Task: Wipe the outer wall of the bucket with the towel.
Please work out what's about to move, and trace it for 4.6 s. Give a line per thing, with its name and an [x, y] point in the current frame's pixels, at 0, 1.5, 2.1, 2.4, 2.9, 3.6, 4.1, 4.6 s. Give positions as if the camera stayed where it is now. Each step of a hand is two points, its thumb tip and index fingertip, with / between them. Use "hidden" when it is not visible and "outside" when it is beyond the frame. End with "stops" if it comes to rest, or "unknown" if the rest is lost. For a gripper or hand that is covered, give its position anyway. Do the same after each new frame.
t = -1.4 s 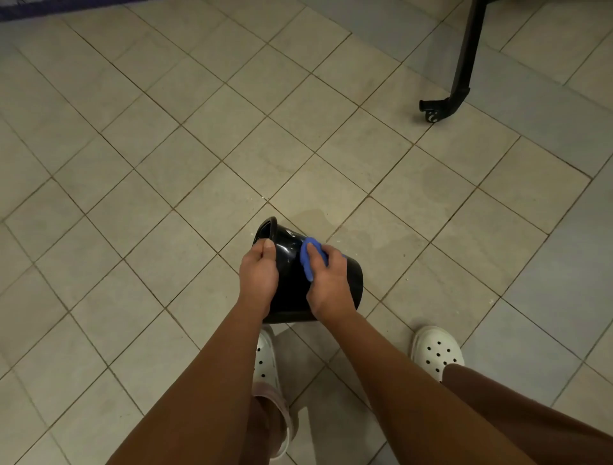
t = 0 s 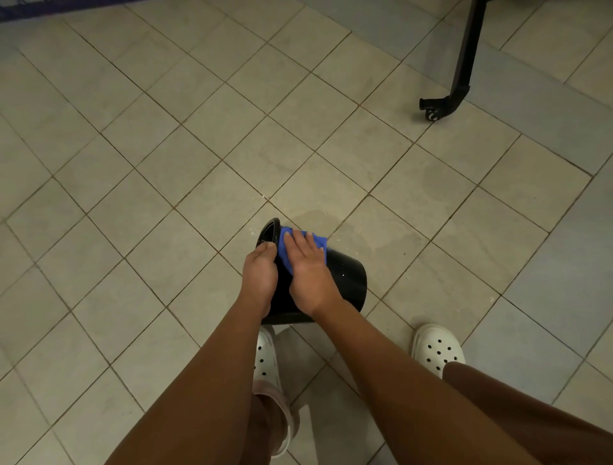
blue towel: [302, 249] [309, 263] [334, 281] [355, 275] [338, 275] [317, 267] stops
left hand: [275, 248]/[292, 250] [262, 246]/[278, 248] [261, 247]/[273, 248] [264, 237]/[271, 243] [267, 242]/[273, 242] [265, 233]/[285, 245] [269, 237]/[285, 248] [267, 238]/[282, 249]
right hand: [297, 274]/[290, 227] [305, 291]/[299, 243] [328, 308]/[324, 265] [351, 300]/[356, 258] [331, 297]/[336, 264] [308, 291]/[304, 252] [306, 291]/[308, 247] [309, 291]/[310, 248]

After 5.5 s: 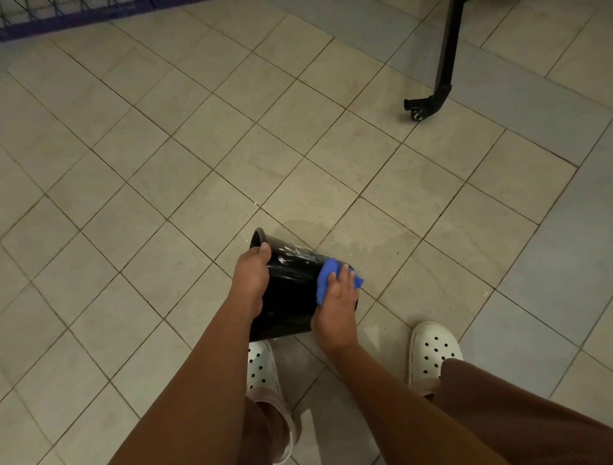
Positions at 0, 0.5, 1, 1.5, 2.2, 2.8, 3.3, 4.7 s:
blue towel: [335, 279] [341, 272] [341, 272] [340, 268] [319, 275] [299, 264] [300, 277] [310, 260]
left hand: [264, 243]/[277, 252] [264, 249]/[280, 255] [257, 250]/[273, 259] [255, 251]/[271, 261] [259, 248]/[275, 256] [262, 246]/[274, 264] [261, 250]/[278, 261] [267, 254]/[284, 259]
right hand: [323, 304]/[333, 269] [333, 296]/[339, 258] [330, 294]/[339, 257] [332, 289]/[337, 257] [305, 301]/[311, 262] [293, 289]/[292, 247] [293, 308]/[289, 262] [303, 285]/[306, 241]

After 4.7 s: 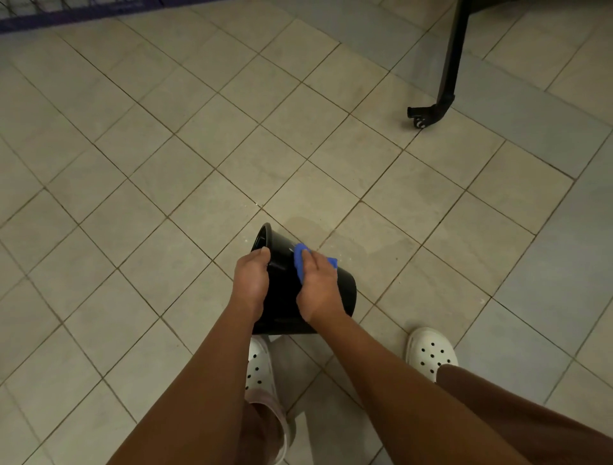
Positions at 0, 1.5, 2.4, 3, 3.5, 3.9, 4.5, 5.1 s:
black plastic bucket: [300, 286] [302, 280] [302, 278] [305, 279] [303, 275] [298, 276] [292, 273] [292, 272]
blue towel: [310, 263] [307, 268] [294, 268] [305, 280] [297, 276] [313, 281] [315, 270] [337, 269]
left hand: [269, 255]/[285, 260] [266, 251]/[283, 262] [259, 248]/[280, 261] [261, 257]/[275, 261] [258, 253]/[272, 260] [253, 251]/[269, 257] [248, 245]/[265, 254] [251, 244]/[264, 254]
right hand: [303, 287]/[307, 244] [292, 299]/[294, 260] [281, 288]/[281, 260] [294, 311]/[287, 270] [283, 304]/[281, 260] [295, 322]/[298, 279] [303, 295]/[306, 255] [324, 290]/[331, 252]

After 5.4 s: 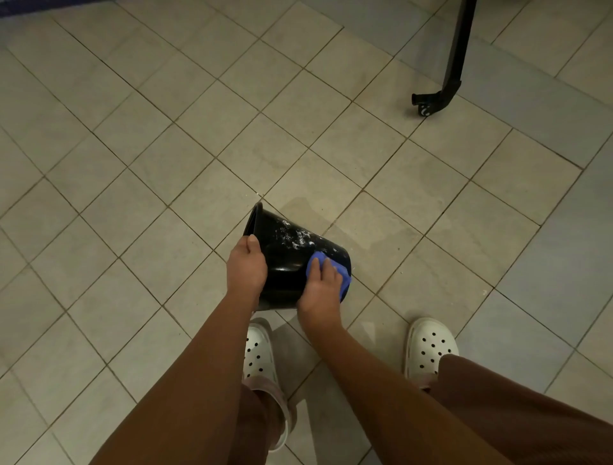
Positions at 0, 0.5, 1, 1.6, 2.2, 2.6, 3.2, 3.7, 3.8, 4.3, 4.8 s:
black plastic bucket: [294, 263] [295, 261] [296, 268] [297, 258] [297, 261] [300, 259] [307, 266] [307, 265] [307, 262] [309, 268] [304, 258]
blue towel: [329, 272] [332, 269] [338, 273] [325, 265] [312, 252] [306, 260] [299, 247] [298, 256] [300, 245] [298, 248] [295, 258]
left hand: [250, 234]/[263, 244] [253, 233]/[265, 246] [253, 236]/[264, 250] [255, 235]/[268, 248] [255, 236]/[270, 243] [258, 235]/[269, 246] [264, 241]/[275, 254] [263, 237]/[284, 247] [260, 232]/[286, 240] [265, 239]/[287, 245] [263, 240]/[279, 249]
right hand: [308, 288]/[322, 251] [309, 287]/[323, 248] [311, 284]/[327, 251] [302, 294]/[310, 257] [301, 279]/[301, 242] [296, 291]/[294, 252] [295, 274]/[290, 231] [293, 287]/[279, 247] [298, 273]/[288, 232] [300, 277]/[282, 245] [289, 284]/[271, 256]

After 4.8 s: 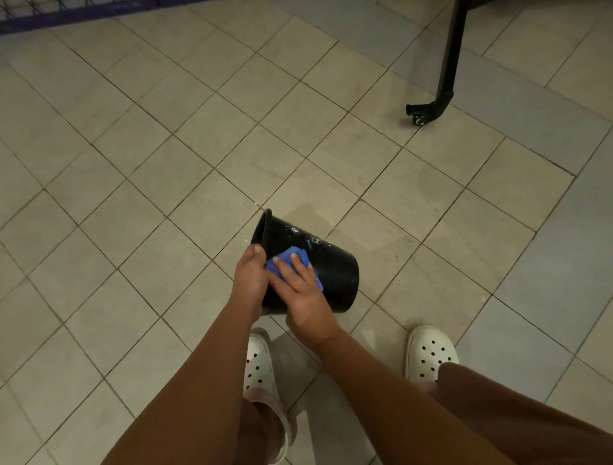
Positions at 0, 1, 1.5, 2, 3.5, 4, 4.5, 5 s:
black plastic bucket: [303, 268] [300, 276] [296, 275] [294, 276] [291, 277] [295, 274] [294, 282] [295, 283]
blue towel: [293, 268] [311, 277] [315, 276] [326, 276] [342, 266] [345, 262] [333, 272] [330, 276]
left hand: [261, 251]/[277, 259] [260, 245]/[278, 252] [258, 246]/[275, 250] [253, 246]/[271, 250] [249, 250]/[260, 252] [256, 252]/[271, 249] [256, 251]/[270, 259] [255, 247]/[267, 253]
right hand: [287, 294]/[269, 267] [296, 303]/[296, 264] [301, 297]/[305, 259] [310, 298]/[321, 260] [325, 297]/[333, 253] [342, 275]/[356, 252] [326, 300]/[324, 268] [316, 308]/[322, 270]

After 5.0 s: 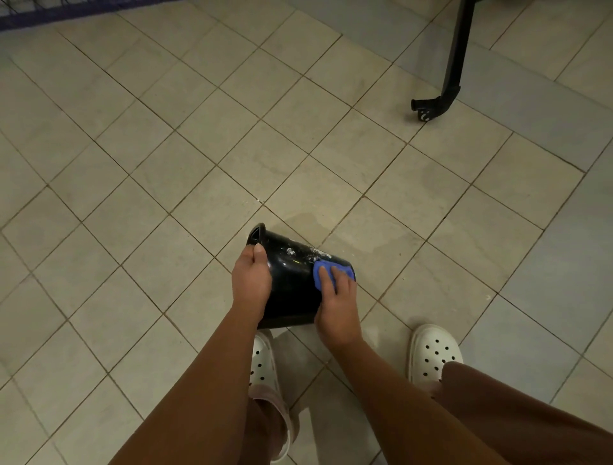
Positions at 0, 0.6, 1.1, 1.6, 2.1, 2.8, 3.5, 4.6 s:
blue towel: [332, 274] [340, 274] [345, 267] [344, 268] [343, 267] [339, 276] [307, 271] [294, 261]
left hand: [257, 244]/[269, 251] [263, 246]/[271, 242] [263, 237]/[280, 248] [260, 240]/[275, 254] [259, 239]/[274, 251] [260, 237]/[277, 245] [261, 237]/[279, 250] [266, 238]/[285, 246]
right hand: [319, 306]/[325, 267] [338, 288]/[338, 263] [342, 283]/[350, 255] [339, 289]/[350, 257] [338, 289]/[350, 256] [329, 304]/[340, 266] [303, 306]/[299, 263] [288, 295]/[282, 251]

